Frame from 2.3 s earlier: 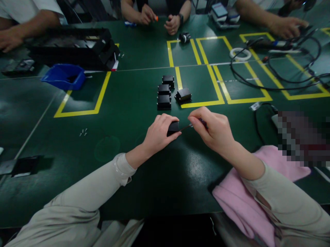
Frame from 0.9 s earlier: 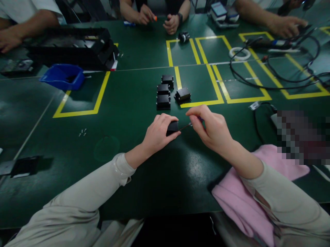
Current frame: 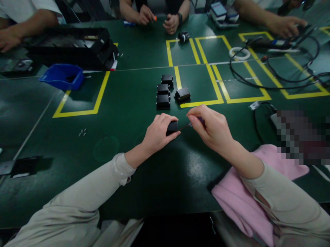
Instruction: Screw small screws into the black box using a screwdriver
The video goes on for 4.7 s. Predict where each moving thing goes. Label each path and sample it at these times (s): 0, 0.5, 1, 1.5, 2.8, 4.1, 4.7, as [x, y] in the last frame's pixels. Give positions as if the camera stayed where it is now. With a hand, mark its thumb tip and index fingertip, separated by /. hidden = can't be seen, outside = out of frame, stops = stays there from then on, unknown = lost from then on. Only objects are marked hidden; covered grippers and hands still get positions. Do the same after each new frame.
left hand: [179, 132]/[177, 122] [179, 132]/[177, 122] [179, 132]/[177, 121] [179, 132]/[177, 122] [179, 132]/[177, 122] [173, 134]/[175, 121] [171, 129]/[171, 128]

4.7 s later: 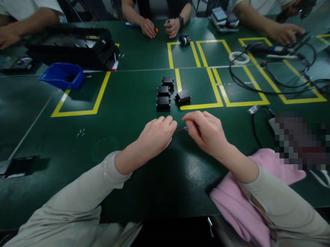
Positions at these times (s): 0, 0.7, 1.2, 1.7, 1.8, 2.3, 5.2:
small screwdriver with purple handle: [187, 128] [196, 120] [195, 123] [195, 124] [194, 124] [194, 124] [191, 119]
left hand: [171, 131]/[170, 131] [165, 133]/[163, 133] [80, 149]/[77, 148] [14, 164]/[3, 170] [15, 163]/[5, 169] [23, 164]/[15, 165] [40, 149]/[27, 139]
right hand: [187, 122]/[183, 123] [201, 112]/[196, 113] [199, 116]/[194, 116] [197, 118]/[193, 118] [197, 117]/[193, 118] [198, 117]/[194, 118] [194, 114]/[191, 114]

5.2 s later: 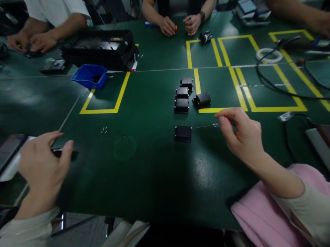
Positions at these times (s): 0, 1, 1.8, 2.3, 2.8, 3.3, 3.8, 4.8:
left hand: [73, 143]/[63, 133] [186, 140]/[187, 126] [191, 142]/[193, 131] [191, 143]/[196, 132] [197, 144]/[194, 132] stops
right hand: [220, 119]/[215, 119] [211, 117]/[208, 117] [209, 116]/[210, 117] [216, 117]/[217, 119] [218, 118]/[217, 121] [217, 112]/[214, 115] [216, 116]/[214, 117] [218, 118]/[213, 117]

